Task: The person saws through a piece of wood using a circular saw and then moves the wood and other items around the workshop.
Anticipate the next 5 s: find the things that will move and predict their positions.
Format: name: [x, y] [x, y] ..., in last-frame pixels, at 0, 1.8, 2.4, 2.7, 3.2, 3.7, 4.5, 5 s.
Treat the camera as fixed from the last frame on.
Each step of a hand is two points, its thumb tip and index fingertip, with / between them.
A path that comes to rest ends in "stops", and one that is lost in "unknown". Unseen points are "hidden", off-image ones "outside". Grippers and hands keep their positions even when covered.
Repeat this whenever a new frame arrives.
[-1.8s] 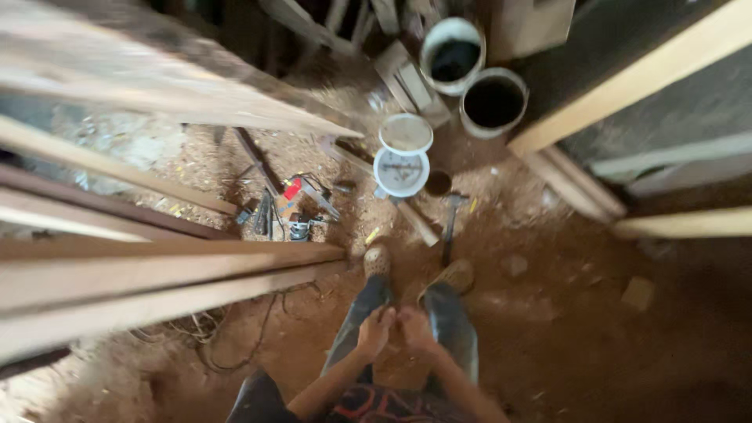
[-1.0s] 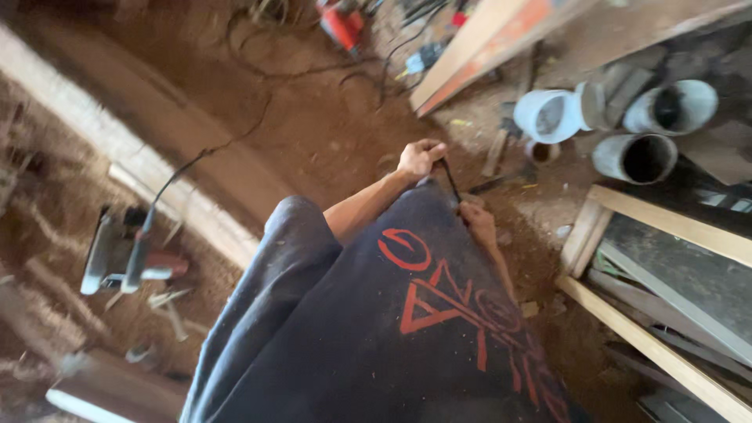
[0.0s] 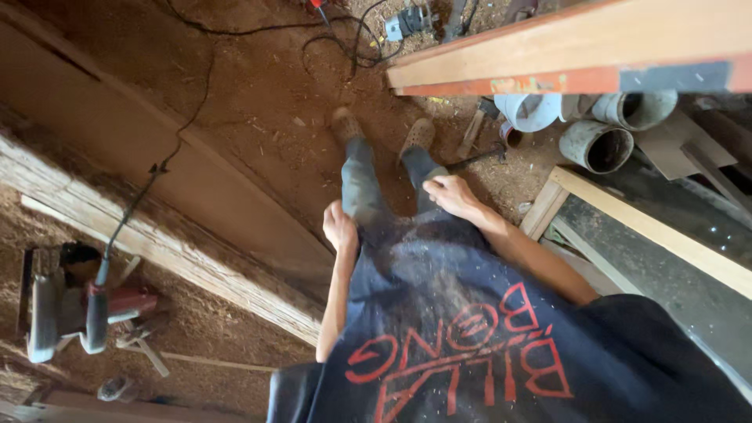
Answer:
red and grey circular saw: [80, 305] [80, 305] [80, 305] [80, 305] [80, 305] [52, 310] outside outside
try square with red handle: hidden outside [302, 66] [313, 148] [184, 321] [195, 335] [208, 314] [208, 314]
dark carpenter's pencil: hidden hidden hidden hidden hidden [234, 362] [219, 310] [209, 279]
long flat wooden slat: [65, 217] [65, 217] [65, 217] [65, 217] [65, 217] [65, 217] [65, 217] [205, 268]
left hand: [337, 203]/[342, 200] [327, 148]/[321, 159] [300, 139]/[317, 143] [294, 157]/[326, 148] [177, 328]/[172, 337] [175, 333]/[182, 350] outside [142, 234]/[162, 250]
right hand: [425, 185]/[430, 193] outside [315, 65]/[323, 54] [325, 166]/[328, 152] [173, 263]/[131, 260] [117, 307]/[86, 314] outside outside

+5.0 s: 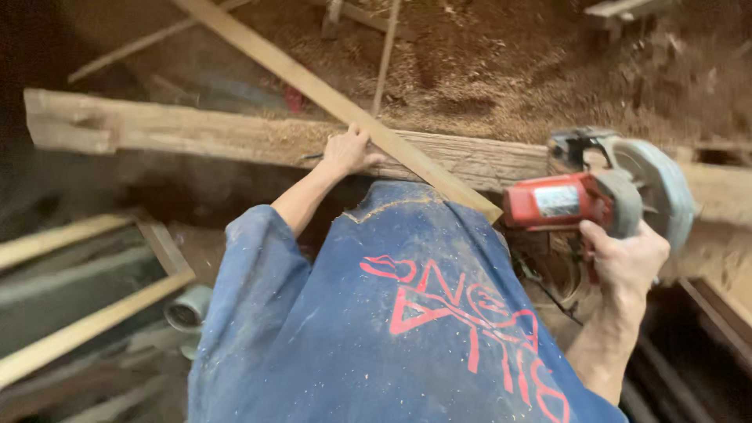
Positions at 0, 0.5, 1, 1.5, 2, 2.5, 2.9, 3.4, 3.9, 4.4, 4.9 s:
red and grey circular saw: [599, 197] [638, 104] [592, 92] [601, 92] stops
dark carpenter's pencil: [313, 156] [304, 153] [296, 149] [271, 108] [248, 71] [227, 36] hidden hidden hidden hidden hidden
long flat wooden slat: [335, 103] [354, 84] [241, 123] [236, 96] [205, 51] [182, 58] outside outside outside outside outside
long thin wooden strip: [153, 38] [153, 38] [153, 38] [153, 38] [153, 38] [197, 36] outside outside outside outside outside
short thin wooden strip: [387, 53] [387, 53] [387, 53] [387, 53] outside outside outside outside outside hidden hidden
left hand: [382, 161]/[366, 140] [377, 96]/[364, 105] [270, 120]/[273, 137] [215, 79]/[208, 71] [211, 18]/[221, 53] [198, 35]/[200, 44] outside outside outside outside outside
right hand: [585, 222]/[597, 216] [630, 136]/[643, 126] [585, 130]/[602, 113] [404, 55]/[423, 49] outside outside outside outside [408, 28]/[420, 16] [418, 7]/outside outside

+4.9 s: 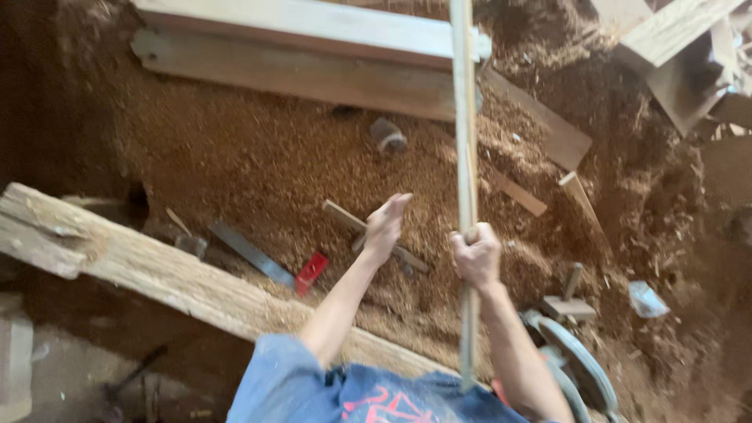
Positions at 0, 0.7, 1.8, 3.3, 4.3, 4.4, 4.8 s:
red and grey circular saw: [562, 370] [562, 370] [565, 367] [399, 377] [397, 370] [395, 381] [391, 379]
dark carpenter's pencil: hidden [407, 299] [619, 400] [574, 405] stops
left hand: [396, 201]/[407, 196] [367, 248]/[376, 257] [568, 376]/[572, 369] [398, 419]/[380, 414] [398, 405]/[387, 402] stops
right hand: [457, 225]/[466, 232] [388, 272]/[390, 261] [609, 403]/[604, 402] outside outside/[440, 406] [412, 420]/[440, 370] outside/[431, 372]

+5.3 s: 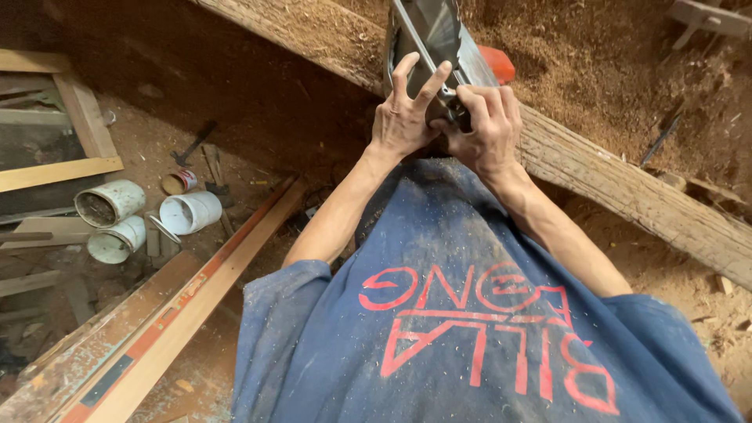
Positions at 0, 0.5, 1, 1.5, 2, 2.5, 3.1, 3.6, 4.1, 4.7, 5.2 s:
red and grey circular saw: [441, 56] [420, 86] [421, 70] [534, 74] [653, 118] [627, 114] [586, 102] [540, 86] [583, 74] [641, 96] [641, 96]
try square with red handle: outside outside outside outside outside outside outside outside outside [402, 3] [678, 125]
left hand: [437, 121]/[441, 69] [396, 125]/[385, 93] [425, 98]/[413, 58] [488, 87]/[495, 42] [522, 140]/[528, 102] [501, 146]/[531, 101] [496, 149]/[530, 102] outside outside outside [639, 157]/[652, 160]
right hand: [439, 120]/[463, 92] [393, 136]/[398, 112] [427, 122]/[445, 95] [497, 152]/[491, 101] [524, 181]/[538, 149] [509, 143]/[528, 149] [514, 133]/[526, 147] [540, 149]/[509, 154] [536, 147]/[504, 152] [503, 164]/[485, 163] [640, 139]/[610, 126]

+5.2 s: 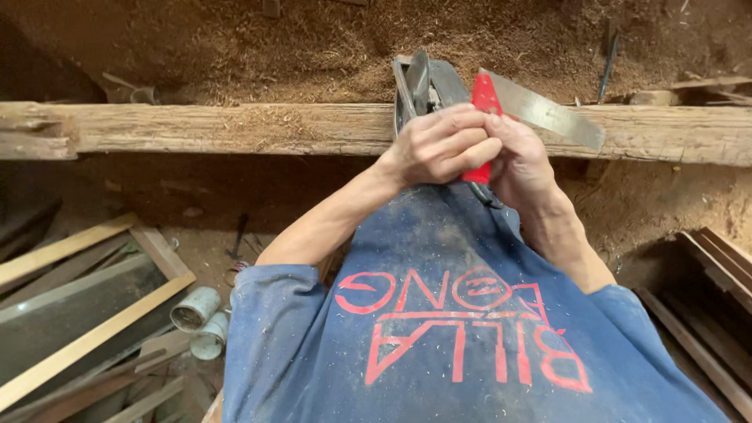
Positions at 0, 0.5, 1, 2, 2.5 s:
red and grey circular saw: [432, 100] [449, 105] stops
try square with red handle: [485, 108] [513, 75] [530, 46] [562, 108] [527, 103]
left hand: [485, 142]/[492, 141] [425, 163]/[406, 130] [414, 161]/[403, 138] [413, 155]/[388, 121] [516, 92]/[506, 54]
right hand: [496, 118]/[470, 117] [501, 88]/[510, 81] [525, 56]/[528, 49] [559, 111]/[546, 106] [528, 92]/[497, 117]

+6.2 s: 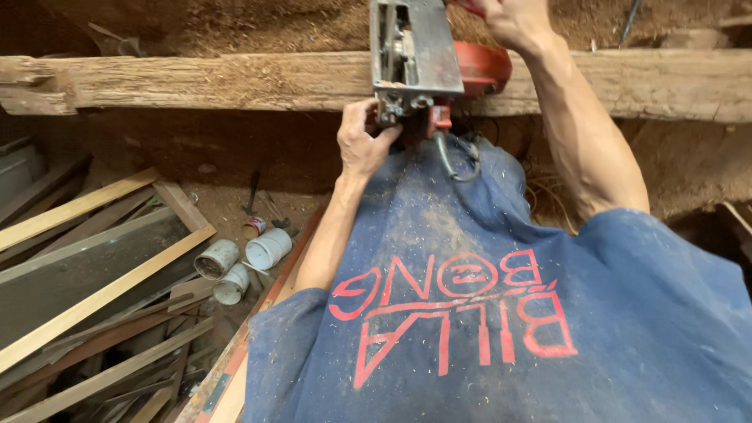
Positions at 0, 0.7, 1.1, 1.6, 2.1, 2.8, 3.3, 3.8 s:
red and grey circular saw: [429, 59] [436, 61] [442, 67] [433, 64] [431, 66] [429, 68] [427, 55] [427, 54]
left hand: [397, 125]/[379, 100] outside outside [429, 1]/[438, 12] [427, 6]/[421, 16] outside/[421, 11] [370, 33]/[372, 47] [404, 118]/[388, 86]

